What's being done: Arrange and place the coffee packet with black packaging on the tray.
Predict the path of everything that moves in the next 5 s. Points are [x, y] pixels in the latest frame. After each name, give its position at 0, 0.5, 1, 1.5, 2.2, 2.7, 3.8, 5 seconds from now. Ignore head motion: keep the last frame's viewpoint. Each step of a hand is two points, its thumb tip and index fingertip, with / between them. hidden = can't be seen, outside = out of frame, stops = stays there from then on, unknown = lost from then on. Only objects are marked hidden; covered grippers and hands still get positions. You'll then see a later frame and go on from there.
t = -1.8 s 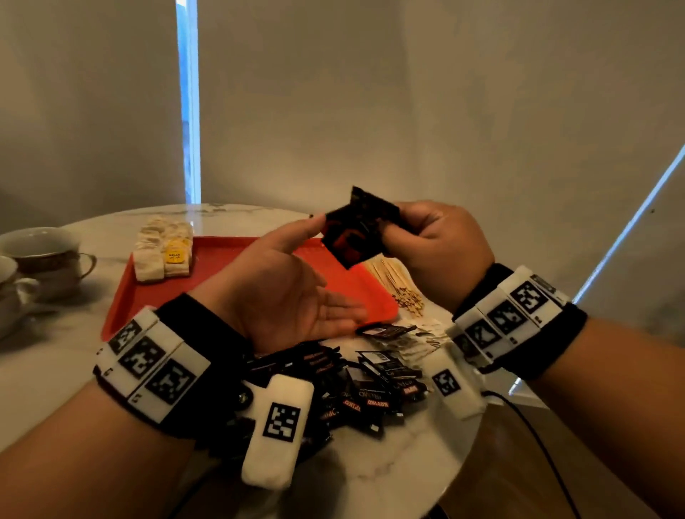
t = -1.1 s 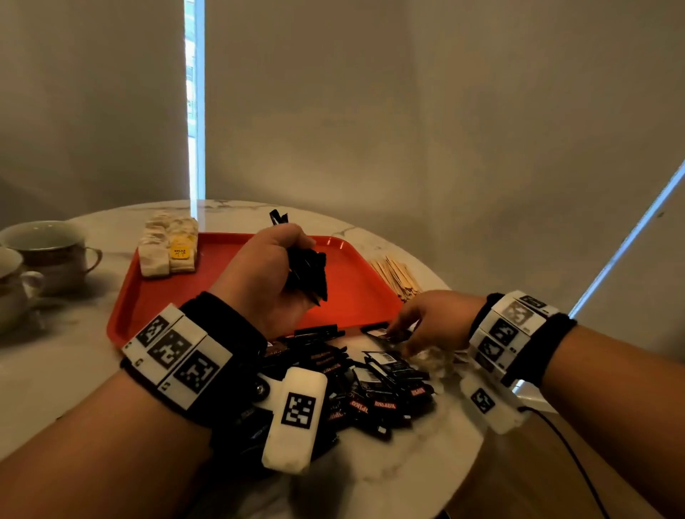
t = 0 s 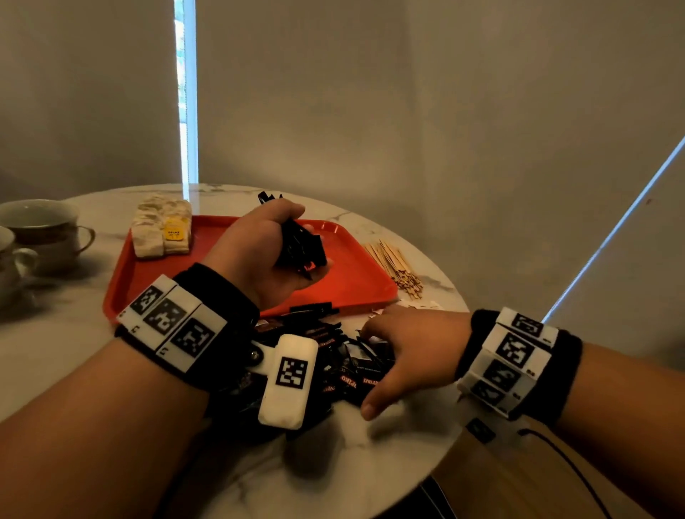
bunch of black coffee packets: [299, 241] [292, 234] [324, 250] [290, 224] [270, 211] [270, 210] [301, 230] [269, 216]
left hand: [304, 211]/[304, 218] [299, 207]/[301, 214] [331, 198]/[353, 223] [292, 197]/[298, 205] [268, 180]/[271, 189] [267, 181]/[269, 189] [313, 194]/[341, 204] [272, 180]/[273, 190]
right hand: [359, 411]/[362, 350] [390, 356]/[359, 339] [380, 223]/[360, 205] [332, 250]/[332, 213] [330, 372]/[346, 354] [336, 359]/[342, 358] [337, 221]/[321, 202] [336, 340]/[344, 333]

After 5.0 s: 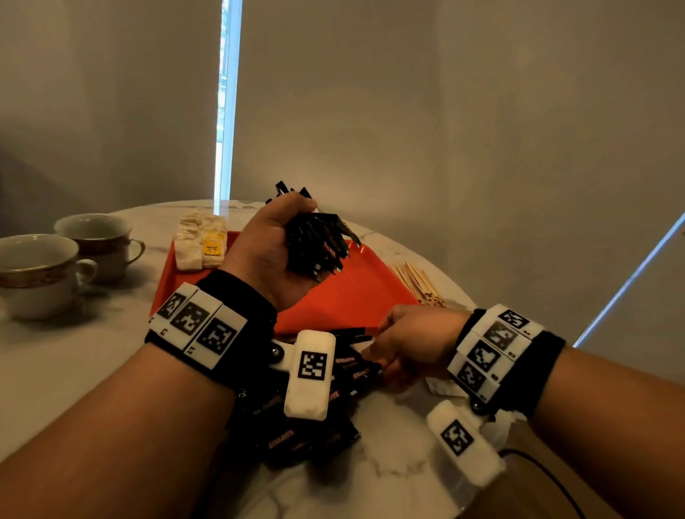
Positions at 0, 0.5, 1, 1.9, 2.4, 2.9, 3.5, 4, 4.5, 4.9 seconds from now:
bunch of black coffee packets: [314, 238] [314, 239] [313, 238] [357, 255] [356, 266] [346, 263] [292, 198] [223, 154] [216, 199] [234, 213]
left hand: [318, 204]/[319, 214] [319, 204]/[319, 212] [318, 205]/[318, 214] [368, 229]/[394, 234] [373, 241]/[386, 245] [362, 234]/[380, 241] [289, 161]/[316, 161] [230, 122]/[256, 130] [224, 169]/[244, 182] [229, 182]/[259, 199]
right hand: [369, 361]/[376, 355] [396, 365]/[391, 357] [382, 364]/[385, 359] [383, 247]/[371, 223] [377, 251]/[389, 234] [341, 284]/[356, 247] [335, 311]/[333, 349] [347, 186]/[345, 201] [246, 171]/[248, 151] [230, 224]/[254, 195]

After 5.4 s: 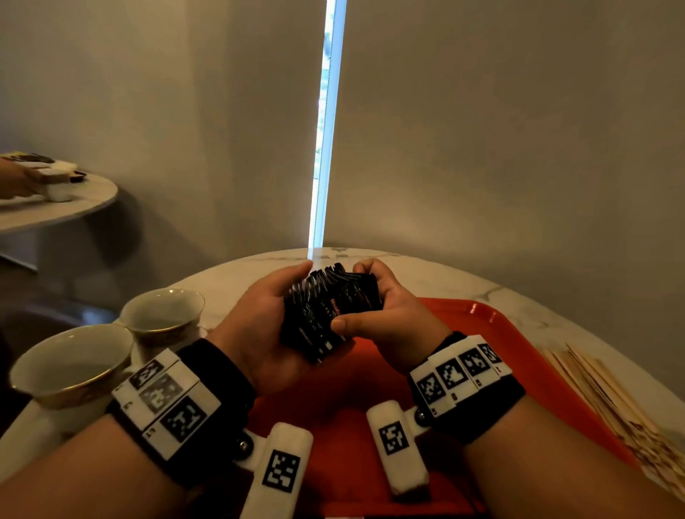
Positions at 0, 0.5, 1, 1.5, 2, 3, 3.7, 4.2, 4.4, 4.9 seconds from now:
bunch of black coffee packets: [326, 305] [328, 296] [328, 297] [334, 300] [319, 310] [300, 304] [272, 272] [272, 274] [274, 274] [288, 285]
black coffee packet: hidden hidden hidden hidden hidden [326, 289] [340, 326] [327, 322] stops
left hand: [316, 267]/[355, 283] [309, 266]/[360, 284] [316, 275]/[362, 288] [316, 277]/[354, 291] [327, 276]/[356, 283] [300, 275]/[328, 272] [267, 243]/[293, 242] [265, 244]/[289, 243] [268, 246]/[291, 245] [286, 255]/[308, 252]
right hand: [337, 330]/[353, 284] [334, 328]/[353, 278] [349, 277]/[345, 251] [333, 319]/[337, 270] [323, 311]/[311, 251] [340, 309]/[308, 260] [360, 326]/[355, 325] [351, 312]/[346, 316] [353, 312]/[347, 316] [355, 293]/[350, 263]

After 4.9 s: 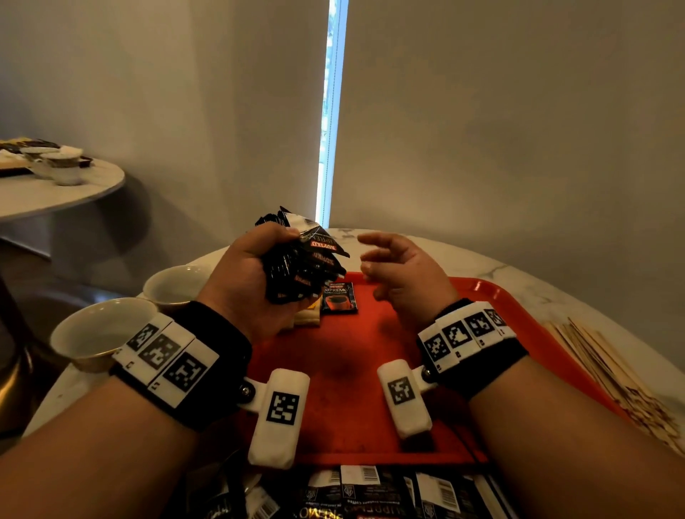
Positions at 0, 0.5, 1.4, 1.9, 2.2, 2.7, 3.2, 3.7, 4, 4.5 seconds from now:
black coffee packet: hidden hidden [387, 281] [371, 296] [371, 299] stops
left hand: [299, 231]/[319, 229] [308, 226]/[334, 234] [298, 222]/[316, 232] [298, 224]/[310, 232] [297, 223]/[312, 232] [297, 224]/[311, 235] [299, 228]/[315, 238] [308, 228]/[337, 238] [305, 221]/[337, 236] [308, 231]/[334, 242]
right hand: [364, 269]/[359, 240] [340, 263]/[333, 225] [396, 282]/[392, 281] [393, 299]/[386, 299] [383, 287]/[383, 296] [377, 277]/[382, 290] [382, 268]/[378, 273] [345, 283]/[325, 230] [341, 291]/[326, 232] [365, 231]/[357, 234]

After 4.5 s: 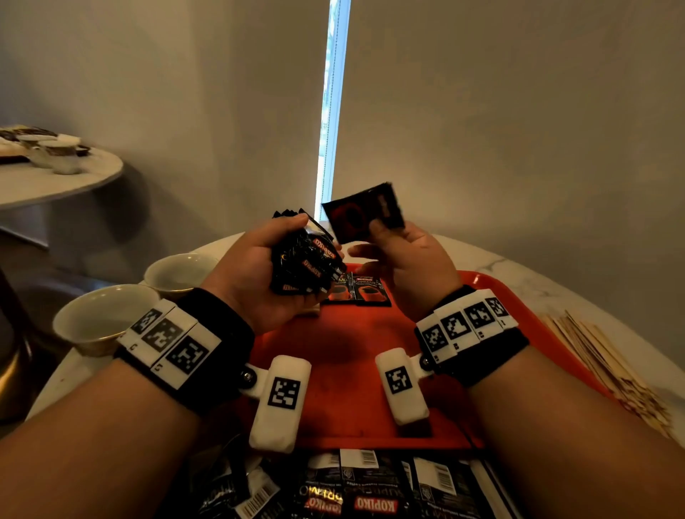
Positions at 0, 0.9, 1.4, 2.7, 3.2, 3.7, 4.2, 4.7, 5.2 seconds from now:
bunch of black coffee packets: [305, 258] [291, 247] [293, 247] [300, 253] [304, 255] [306, 257] [292, 248] stops
black coffee packet: [363, 213] [348, 291] [338, 290] stops
black coffee packet: hidden hidden hidden hidden hidden [342, 224] [385, 258] [376, 290] [373, 288]
left hand: [310, 219]/[335, 231] [291, 209]/[316, 222] [291, 207]/[317, 222] [299, 212]/[328, 227] [304, 213]/[334, 223] [307, 216]/[338, 231] [294, 215]/[313, 221] stops
right hand: [366, 222]/[357, 224] [371, 302]/[363, 288] [356, 289]/[355, 283] [349, 254]/[335, 220] [335, 260]/[322, 220] [355, 240]/[347, 233] [398, 271]/[399, 257] [392, 293]/[386, 278] [390, 292]/[383, 284]

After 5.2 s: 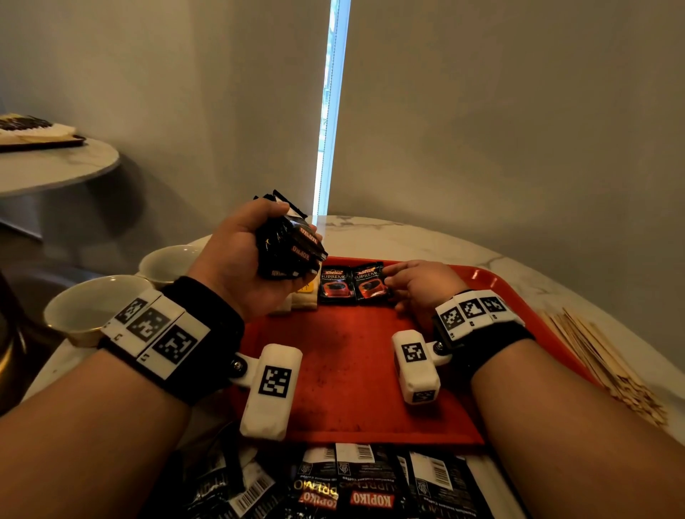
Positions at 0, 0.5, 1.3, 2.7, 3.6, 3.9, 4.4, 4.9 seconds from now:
bunch of black coffee packets: [289, 241] [289, 242] [298, 249] [310, 254] [290, 234] stops
black coffee packet: hidden hidden hidden [341, 239] [371, 222] [348, 281] [343, 284] [337, 286]
left hand: [290, 206]/[312, 219] [290, 207]/[314, 219] [301, 212]/[321, 221] [326, 222]/[355, 237] [289, 193]/[317, 209] stops
right hand: [388, 287]/[381, 279] [383, 275]/[382, 277] [377, 230]/[385, 243] [323, 282]/[334, 234] [377, 246]/[380, 245] [367, 281]/[368, 276] [367, 294]/[364, 283] [359, 290]/[355, 285]

